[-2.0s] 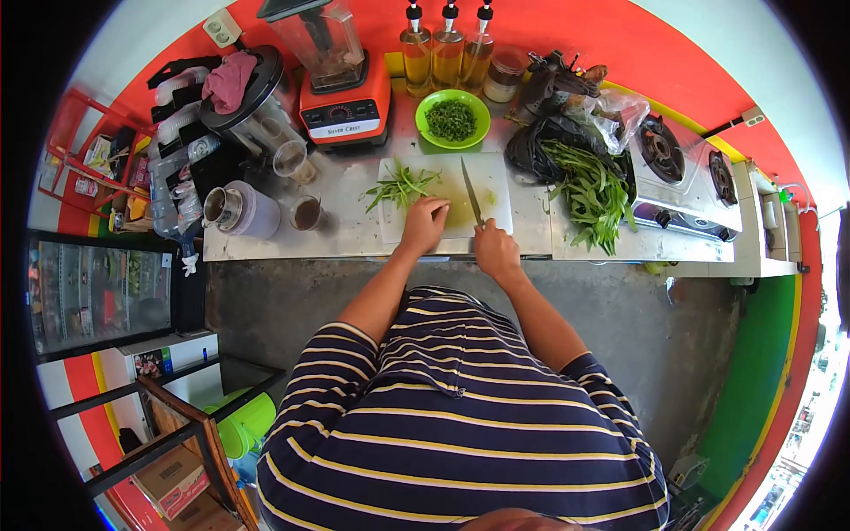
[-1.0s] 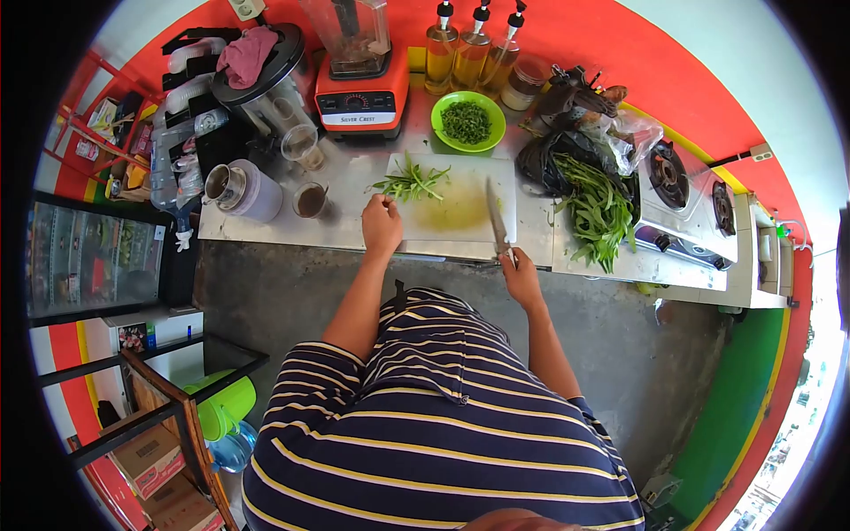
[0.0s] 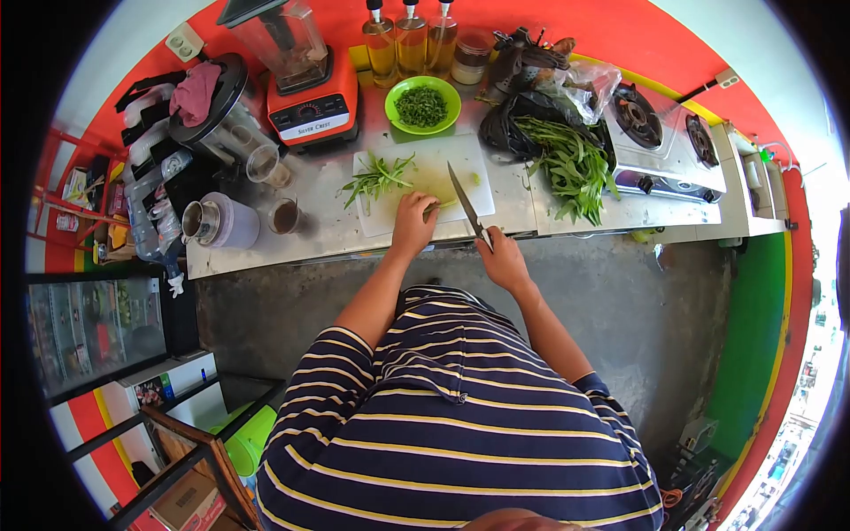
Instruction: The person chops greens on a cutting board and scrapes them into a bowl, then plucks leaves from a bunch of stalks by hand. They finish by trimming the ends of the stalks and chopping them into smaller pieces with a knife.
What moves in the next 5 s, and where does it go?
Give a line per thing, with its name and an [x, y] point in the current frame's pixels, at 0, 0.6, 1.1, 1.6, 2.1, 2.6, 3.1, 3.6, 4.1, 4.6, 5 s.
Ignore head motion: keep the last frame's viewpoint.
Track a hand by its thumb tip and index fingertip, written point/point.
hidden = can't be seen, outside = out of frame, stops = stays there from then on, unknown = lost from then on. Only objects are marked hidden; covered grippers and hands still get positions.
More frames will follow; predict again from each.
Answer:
kitchen knife: [467, 207] [461, 209] [455, 202] [452, 200] [448, 193] [446, 188] [446, 189] [444, 192] [439, 183] stops
right hand: [478, 237]/[487, 234] [467, 243]/[480, 243] [464, 237]/[477, 233] [459, 237]/[473, 233] [457, 230]/[470, 227] [454, 221]/[468, 216] [451, 223]/[464, 218] [450, 227]/[462, 224] [446, 217]/[459, 213] stops

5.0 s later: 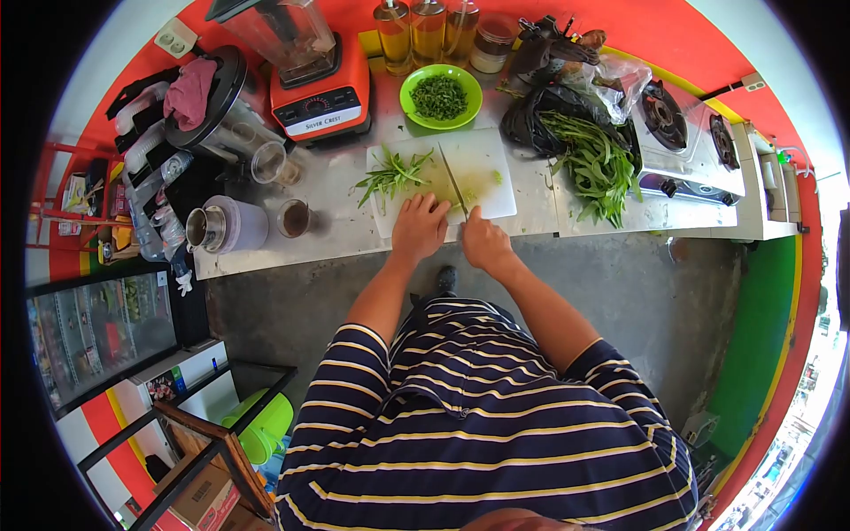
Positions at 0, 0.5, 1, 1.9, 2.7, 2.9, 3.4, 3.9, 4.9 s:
left hand: [442, 215]/[447, 202] [443, 214]/[447, 202] [442, 213]/[446, 203] [442, 214]/[445, 203] [442, 213]/[444, 202] [442, 212]/[442, 204] [442, 210]/[439, 205] [444, 210]/[439, 203] [456, 203]/[452, 195]

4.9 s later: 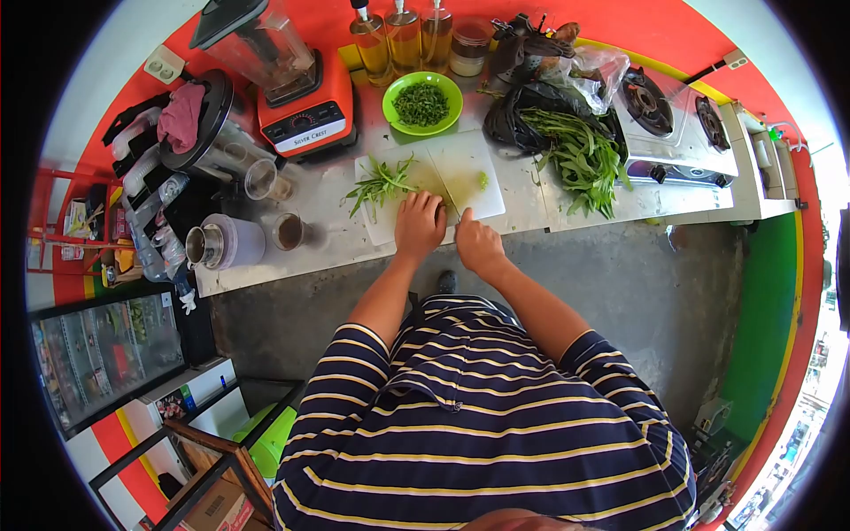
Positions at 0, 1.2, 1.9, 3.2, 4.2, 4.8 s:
kitchen knife: [448, 191] [443, 188] [443, 193] [465, 181] [470, 216] [467, 189]
left hand: [443, 206]/[440, 198] [442, 206]/[438, 199] [441, 208]/[440, 203] [424, 212]/[419, 208] [421, 227]/[417, 216] [374, 213]/[372, 200]
right hand: [461, 225]/[471, 221] [458, 223]/[466, 212] [463, 234]/[467, 223] [476, 215]/[484, 205] [494, 238]/[496, 225] [494, 215]/[495, 210]

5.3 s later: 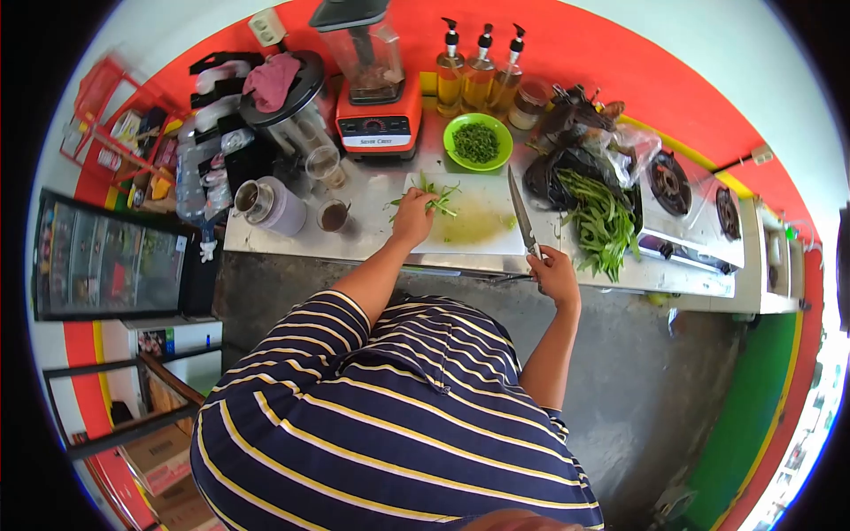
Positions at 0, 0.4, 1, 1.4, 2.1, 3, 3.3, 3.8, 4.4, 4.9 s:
kitchen knife: [522, 215] [505, 235] [473, 253] [469, 236] [499, 239] [480, 223] [478, 222] stops
thin green stalk: hidden [425, 195] [400, 225] [421, 231] [467, 232] stops
left hand: [433, 207]/[436, 197] [434, 196]/[433, 189] [412, 222]/[413, 218] [427, 230]/[428, 223] [455, 236]/[461, 231] [446, 237]/[460, 231] stops
right hand: [528, 255]/[530, 250] [515, 273]/[518, 266] [499, 279]/[504, 271] [482, 267]/[489, 260] [502, 272]/[510, 272] [483, 261]/[490, 253] [482, 260]/[490, 251] [483, 255]/[493, 249] [476, 258]/[487, 252] [475, 251]/[486, 247]

